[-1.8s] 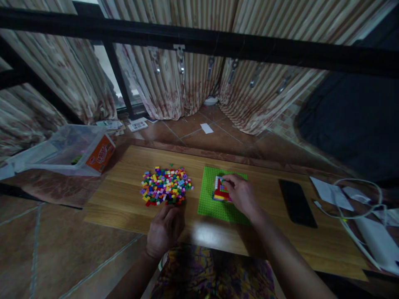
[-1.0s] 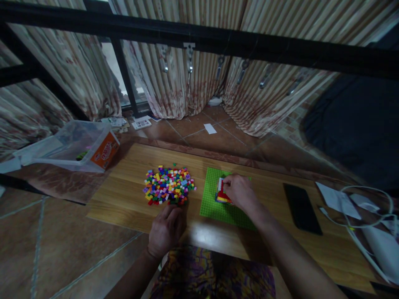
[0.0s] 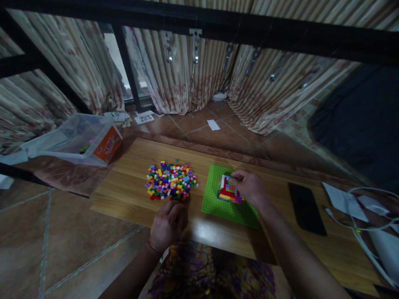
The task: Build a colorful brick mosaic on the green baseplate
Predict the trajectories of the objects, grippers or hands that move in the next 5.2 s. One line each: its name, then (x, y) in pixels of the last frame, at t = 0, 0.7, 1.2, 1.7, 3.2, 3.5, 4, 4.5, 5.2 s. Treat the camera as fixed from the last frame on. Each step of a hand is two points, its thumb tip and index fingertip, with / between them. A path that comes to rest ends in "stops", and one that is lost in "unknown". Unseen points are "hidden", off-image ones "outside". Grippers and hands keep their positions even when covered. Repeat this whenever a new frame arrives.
right hand: (231, 179)/(230, 178) (229, 178)/(229, 179) (227, 177)/(224, 178) (194, 186)/(196, 185) (195, 186)/(191, 187) (220, 189)/(217, 187) (232, 183)/(225, 183) (230, 184)/(224, 188) (235, 181)/(228, 185)

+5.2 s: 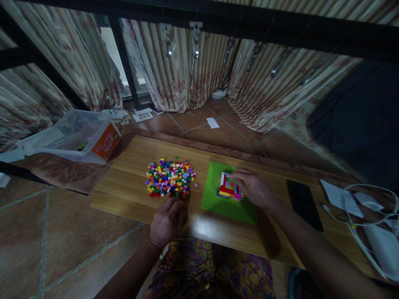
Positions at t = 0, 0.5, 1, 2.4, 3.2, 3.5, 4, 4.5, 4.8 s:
small red brick: hidden hidden hidden hidden (187, 197) (187, 203) (192, 218) (196, 216) (198, 215)
small dark purple brick: hidden hidden hidden hidden hidden hidden (187, 216) (192, 229) (186, 215)
left hand: (181, 209)/(185, 207) (182, 209)/(185, 206) (182, 209)/(185, 206) (180, 215)/(182, 218) (180, 214)/(184, 212) (178, 207)/(181, 204) (189, 218)/(188, 219) (196, 233)/(192, 235) (190, 219)/(189, 222)
right hand: (234, 178)/(228, 182) (229, 178)/(227, 175) (228, 179)/(226, 175) (188, 198)/(183, 197) (187, 198)/(185, 197) (187, 205)/(182, 203) (191, 222)/(186, 217) (194, 230)/(193, 234) (198, 216)/(195, 216)

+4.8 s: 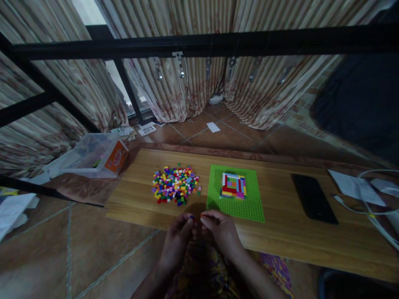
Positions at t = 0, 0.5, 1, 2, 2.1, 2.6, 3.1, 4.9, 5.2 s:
small red brick: (203, 217) (195, 192) (222, 192) hidden hidden hidden hidden hidden hidden
left hand: (194, 220)/(195, 224) (183, 206)/(184, 206) (184, 207)/(185, 202) (220, 202)/(226, 187) (220, 202)/(226, 187) (221, 202)/(225, 187) (220, 200)/(222, 185) (148, 216)/(149, 204) (149, 219)/(150, 207)
right hand: (202, 217)/(200, 218) (197, 199)/(192, 197) (224, 193)/(221, 191) (226, 185)/(219, 185) (228, 184)/(220, 182) (224, 183)/(223, 176) (228, 179)/(227, 172) (235, 172)/(237, 165) (226, 183)/(229, 175)

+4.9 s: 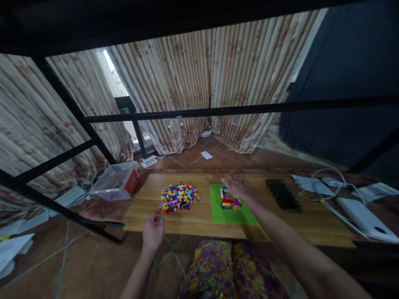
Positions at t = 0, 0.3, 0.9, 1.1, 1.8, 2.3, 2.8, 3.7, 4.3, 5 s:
left hand: (162, 216)/(162, 210) (164, 217)/(163, 211) (210, 200)/(209, 197) (221, 190)/(221, 186) (226, 197)/(223, 186) (223, 197)/(221, 186) (225, 196)/(222, 189) (230, 189)/(225, 180) (180, 207)/(181, 202) (164, 203)/(162, 194)
right hand: (222, 179)/(225, 176) (218, 189)/(220, 185) (248, 182)/(237, 181) (244, 186)/(236, 183) (239, 189)/(235, 184) (238, 190)/(235, 185) (237, 193)/(235, 187) (236, 185)/(230, 180) (211, 192)/(209, 189) (172, 193)/(167, 191)

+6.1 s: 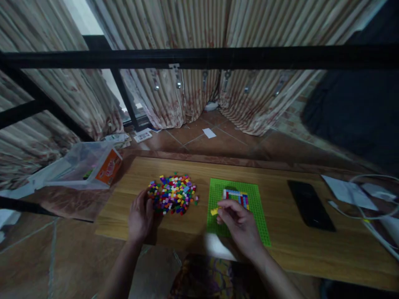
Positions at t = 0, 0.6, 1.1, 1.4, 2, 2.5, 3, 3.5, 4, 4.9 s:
long yellow brick: (215, 211) (256, 196) (229, 190) (230, 189) (231, 190) (231, 189) (230, 192) (229, 189) stops
left hand: (151, 200)/(149, 190) (151, 197)/(147, 191) (168, 197)/(163, 189) (224, 187)/(224, 185) (230, 187)/(228, 185) (230, 187)/(228, 185) (226, 189)/(227, 184) (183, 202)/(180, 194) (182, 198)/(182, 194) (215, 198)/(221, 192)
right hand: (220, 209)/(217, 206) (263, 199)/(256, 196) (234, 191)/(229, 190) (235, 191)/(230, 190) (234, 190)/(229, 190) (234, 187)/(230, 190) (233, 190)/(231, 191) (234, 190)/(231, 191) (232, 188)/(229, 190) (234, 187)/(229, 190)

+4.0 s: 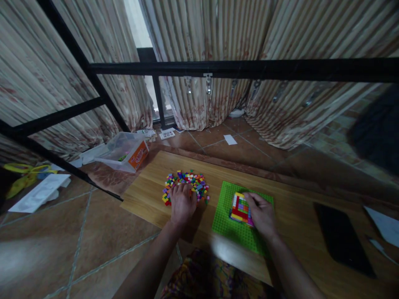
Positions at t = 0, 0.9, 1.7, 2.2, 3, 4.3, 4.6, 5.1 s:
left hand: (194, 193)/(195, 190) (226, 200)/(233, 196) (197, 196)/(200, 191) (204, 183)/(203, 181) (240, 195)/(237, 195) (236, 193)/(237, 195) stops

